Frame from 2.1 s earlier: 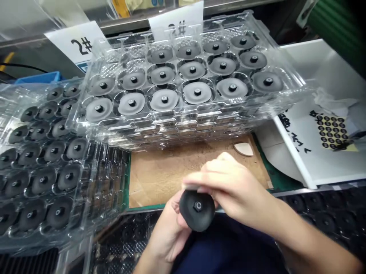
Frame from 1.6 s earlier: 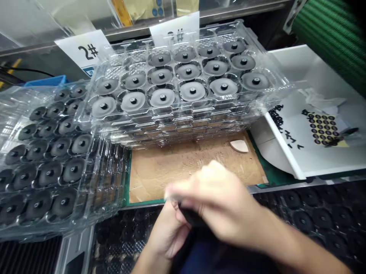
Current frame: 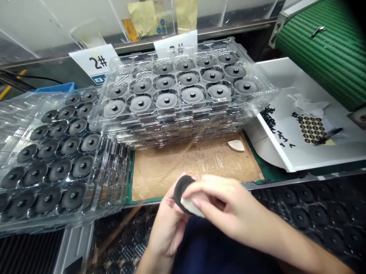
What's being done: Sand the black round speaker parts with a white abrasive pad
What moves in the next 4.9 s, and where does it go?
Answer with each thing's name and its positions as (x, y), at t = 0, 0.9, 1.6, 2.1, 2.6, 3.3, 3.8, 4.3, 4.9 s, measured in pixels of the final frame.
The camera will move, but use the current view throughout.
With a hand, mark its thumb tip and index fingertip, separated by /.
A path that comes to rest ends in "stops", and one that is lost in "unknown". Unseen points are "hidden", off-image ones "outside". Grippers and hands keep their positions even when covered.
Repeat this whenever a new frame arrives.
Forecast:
black round speaker part: (184, 192) (193, 181) (205, 178) (221, 181) (213, 203) (182, 190) (170, 205) (185, 214) (206, 200)
white abrasive pad: (193, 205) (211, 181) (222, 191) (241, 180) (221, 178) (208, 177) (165, 199) (173, 211) (237, 171)
left hand: (192, 200)/(188, 178) (190, 186)/(185, 166) (206, 177)/(205, 166) (221, 185)/(213, 165) (208, 191)/(211, 178) (171, 199)/(178, 173) (168, 204)/(173, 178) (176, 219)/(191, 184) (198, 206)/(204, 178)
right hand: (187, 201)/(175, 203) (215, 177)/(205, 178) (217, 180)/(202, 182) (243, 179)/(228, 178) (220, 176)/(202, 182) (208, 178)/(204, 174) (168, 205)/(156, 204) (190, 201)/(171, 207) (235, 177)/(225, 165)

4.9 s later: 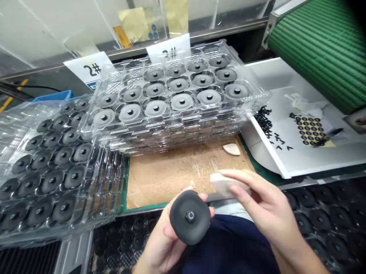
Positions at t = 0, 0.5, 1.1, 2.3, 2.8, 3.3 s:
black round speaker part: (190, 217) (196, 204) (182, 201) (164, 217) (165, 217) (177, 223)
white abrasive pad: (225, 184) (189, 185) (201, 190) (155, 198) (192, 179) (155, 212)
left hand: (179, 227)/(192, 191) (188, 216)/(194, 183) (168, 208)/(180, 181) (150, 230)/(171, 196) (151, 224)/(174, 195) (169, 224)/(182, 195)
right hand: (224, 190)/(213, 177) (206, 189)/(188, 190) (204, 192)/(193, 179) (169, 196)/(156, 197) (191, 184)/(184, 177) (177, 203)/(162, 206)

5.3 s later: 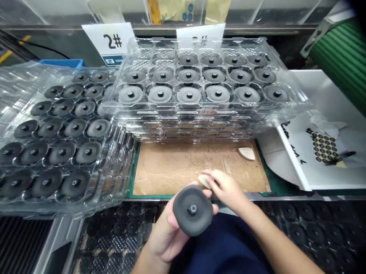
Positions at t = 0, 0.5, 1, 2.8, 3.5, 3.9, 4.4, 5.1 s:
black round speaker part: (193, 210) (192, 210) (200, 211) hidden (195, 188) (200, 192) (219, 201) (240, 227)
white abrasive pad: (205, 181) (180, 189) (193, 192) hidden (217, 177) (208, 207) (244, 201) (230, 178)
left hand: (177, 216)/(195, 188) (180, 216)/(195, 183) (202, 213)/(201, 178) unknown
right hand: (208, 177)/(200, 174) (202, 201)/(183, 195) (218, 201)/(195, 191) (233, 203)/(208, 201) (219, 177)/(215, 175) (208, 206)/(191, 203) (243, 202)/(229, 198) (230, 178)/(220, 175)

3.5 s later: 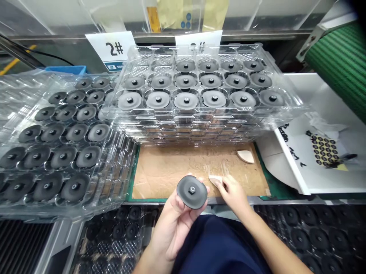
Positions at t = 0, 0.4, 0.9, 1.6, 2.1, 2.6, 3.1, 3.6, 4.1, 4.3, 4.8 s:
black round speaker part: (192, 192) (197, 195) (214, 205) (234, 231) (230, 236) (208, 213) (204, 205) (212, 213) (212, 220) (215, 223) (186, 214)
white abrasive pad: (216, 180) (202, 211) (239, 205) (227, 181) (225, 214) (226, 181) (207, 212) (233, 224) (212, 227) (220, 170) (197, 182)
left hand: (181, 194)/(189, 178) (198, 201)/(199, 182) (213, 219)/(208, 182) (235, 230)/(241, 203) (231, 225)/(234, 198) (206, 232)/(202, 184) (205, 214)/(200, 184) (215, 232)/(207, 188) (220, 230)/(222, 201) (202, 229)/(213, 195) (166, 209)/(194, 197)
right hand: (218, 180)/(214, 178) (203, 210)/(187, 207) (239, 206)/(224, 202) (228, 181)/(218, 178) (248, 217)/(225, 212) (225, 181)/(215, 177) (228, 221)/(209, 208) (234, 222)/(218, 224) (233, 229)/(206, 230) (218, 168)/(210, 164) (207, 182)/(197, 181)

